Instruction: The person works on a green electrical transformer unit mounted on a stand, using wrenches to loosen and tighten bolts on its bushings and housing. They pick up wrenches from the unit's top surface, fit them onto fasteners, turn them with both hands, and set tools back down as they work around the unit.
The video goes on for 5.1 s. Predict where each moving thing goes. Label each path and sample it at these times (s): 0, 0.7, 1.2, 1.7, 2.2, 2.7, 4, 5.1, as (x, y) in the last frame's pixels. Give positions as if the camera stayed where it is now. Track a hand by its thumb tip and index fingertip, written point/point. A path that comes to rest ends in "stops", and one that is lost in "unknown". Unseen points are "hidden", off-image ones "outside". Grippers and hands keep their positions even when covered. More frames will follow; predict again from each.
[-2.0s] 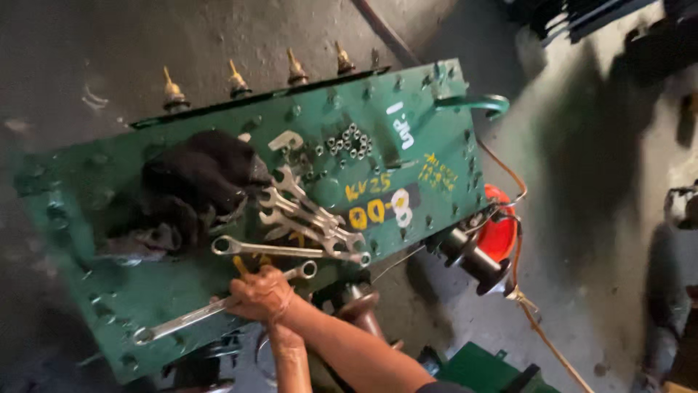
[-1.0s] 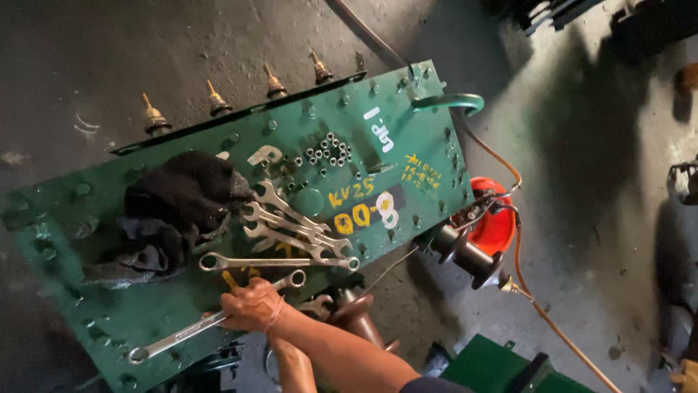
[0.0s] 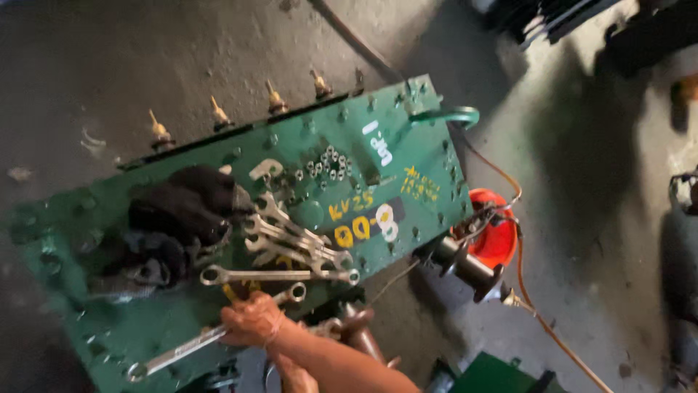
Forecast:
left hand: (281, 333)/(276, 330) (285, 332)/(281, 327) (287, 334)/(283, 330) (283, 334)/(278, 329) (245, 325)/(239, 319) (242, 326)/(236, 320) (253, 335)/(248, 327) (281, 306)/(276, 300)

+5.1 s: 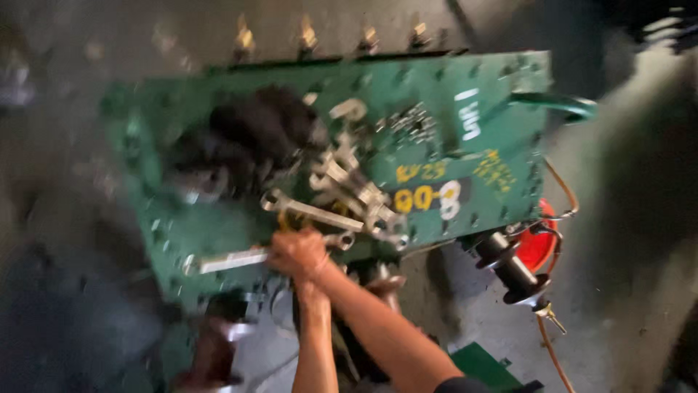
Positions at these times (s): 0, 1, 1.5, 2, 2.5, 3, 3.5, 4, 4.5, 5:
long double-ended ring wrench: (269, 254) (452, 290) (427, 287) (407, 308) (385, 299) (379, 306) (382, 284) (389, 252) (378, 278) (374, 305)
double open-ended wrench: hidden (338, 151) (332, 304) (338, 284) (344, 293) (326, 293) (323, 287) (325, 286) (329, 285) (331, 286)
left hand: (316, 248)/(311, 241) (364, 144)/(361, 134) (328, 279)/(333, 271) (337, 264)/(342, 258) (343, 249)/(338, 260) (315, 254)/(316, 259) (308, 249)/(315, 253) (313, 246)/(319, 251) stops
right hand: (265, 249)/(283, 251) (443, 286)/(436, 304) (433, 295)/(422, 315) (412, 315)/(407, 333) (379, 302)/(389, 309) (374, 291)/(394, 294) (364, 285)/(382, 275) (359, 277)/(378, 268) (349, 269)/(372, 278) (358, 263)/(377, 282)

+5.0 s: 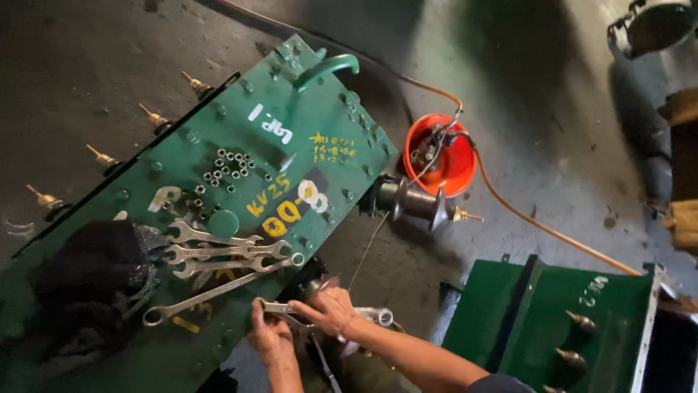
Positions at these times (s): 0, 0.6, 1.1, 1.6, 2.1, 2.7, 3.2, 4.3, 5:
long double-ended ring wrench: (326, 312) (310, 253) (321, 274) (329, 310) (325, 249) (243, 307) (244, 310) (233, 307) (240, 302)
double open-ended wrench: (292, 321) (291, 317) (292, 317) (293, 320) (269, 331) hidden hidden hidden hidden
left hand: (254, 303)/(260, 299) (261, 299)/(263, 293) (259, 299)/(265, 295) (259, 299)/(262, 296) (267, 305)/(270, 302) (262, 283)/(266, 276) (273, 293)/(278, 277) (262, 290)/(266, 274) (264, 285)/(265, 270)
right hand: (287, 291)/(319, 291) (280, 294)/(305, 275) (285, 291)/(314, 287) (289, 298)/(319, 299) (289, 267)/(317, 255) (222, 329)/(238, 308) (224, 333)/(236, 313) (212, 330)/(226, 308) (216, 327)/(232, 304)

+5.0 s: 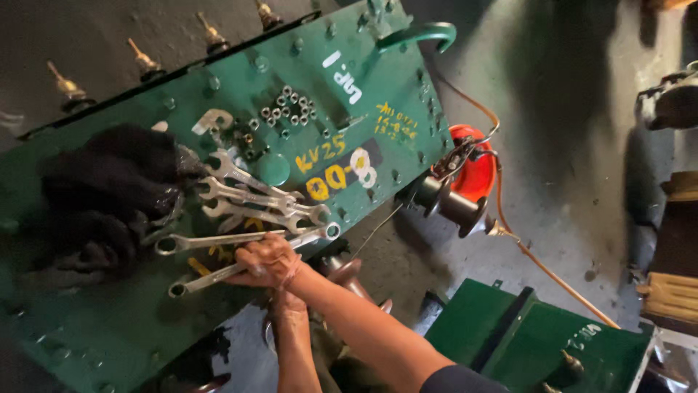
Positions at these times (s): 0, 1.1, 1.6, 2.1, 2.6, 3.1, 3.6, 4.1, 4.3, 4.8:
long double-ended ring wrench: (253, 262) (262, 252) (262, 250) (259, 254) (260, 253) (262, 250) (254, 255) stops
left hand: (273, 251)/(276, 236) (280, 246)/(276, 226) (275, 241)/(276, 222) (278, 241)/(278, 226) (281, 244)/(280, 222) (283, 244)/(285, 226) (297, 263)/(282, 252) (280, 262)/(273, 254) (276, 264)/(271, 257) (276, 258)/(270, 252)
right hand: (222, 282)/(245, 262) (232, 272)/(250, 253) (229, 270)/(247, 249) (222, 277)/(248, 258) stops

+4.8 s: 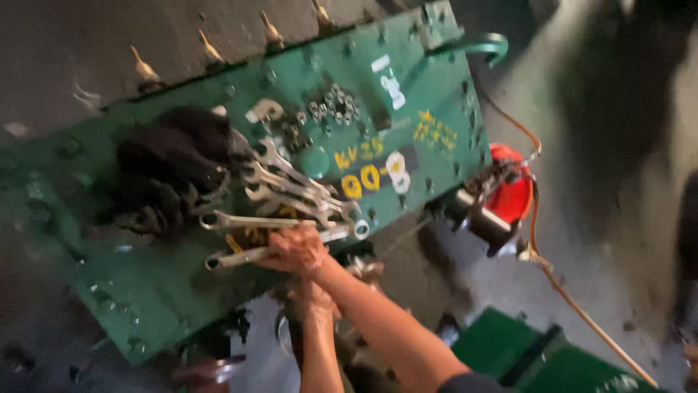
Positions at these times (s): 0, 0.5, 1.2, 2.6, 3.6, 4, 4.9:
left hand: (304, 252)/(299, 246) (310, 255)/(304, 247) (305, 259)/(297, 249) (327, 242)/(325, 228) (300, 241)/(306, 225) (316, 247)/(320, 233) (328, 249)/(315, 245)

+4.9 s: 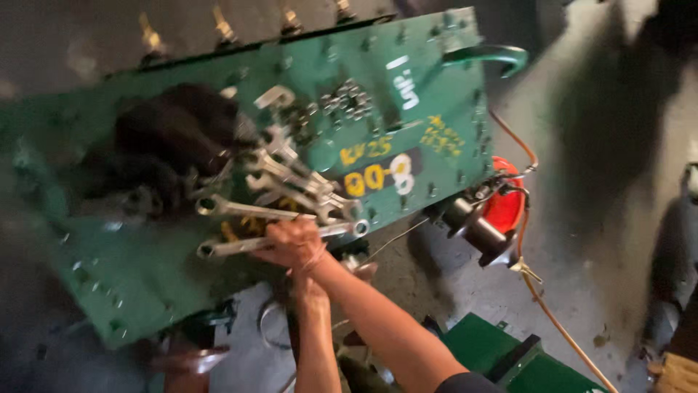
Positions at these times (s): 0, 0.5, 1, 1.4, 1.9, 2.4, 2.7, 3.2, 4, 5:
long double-ended ring wrench: (282, 239) (281, 238) (287, 239) (287, 239) (393, 225) (448, 329) (421, 330) (420, 320) (376, 192) (392, 290)
double open-ended wrench: hidden hidden hidden hidden (318, 220) (359, 173) (355, 160) (324, 299) (307, 301) (343, 285)
left hand: (321, 245)/(309, 241) (321, 247)/(310, 244) (320, 257)/(310, 258) (321, 269)/(313, 273) (323, 222)/(332, 205) (367, 164)/(369, 157) (359, 152)/(364, 137) (314, 272)/(322, 268) (312, 279)/(316, 269) (332, 252)/(335, 240)
right hand: (254, 254)/(276, 239) (247, 253)/(271, 240) (255, 252)/(278, 241) (250, 251)/(279, 244) (385, 221)/(382, 227) (439, 320)/(436, 345) (413, 322)/(417, 348) (411, 318)/(415, 339) (351, 206)/(379, 211) (369, 299)/(388, 298)

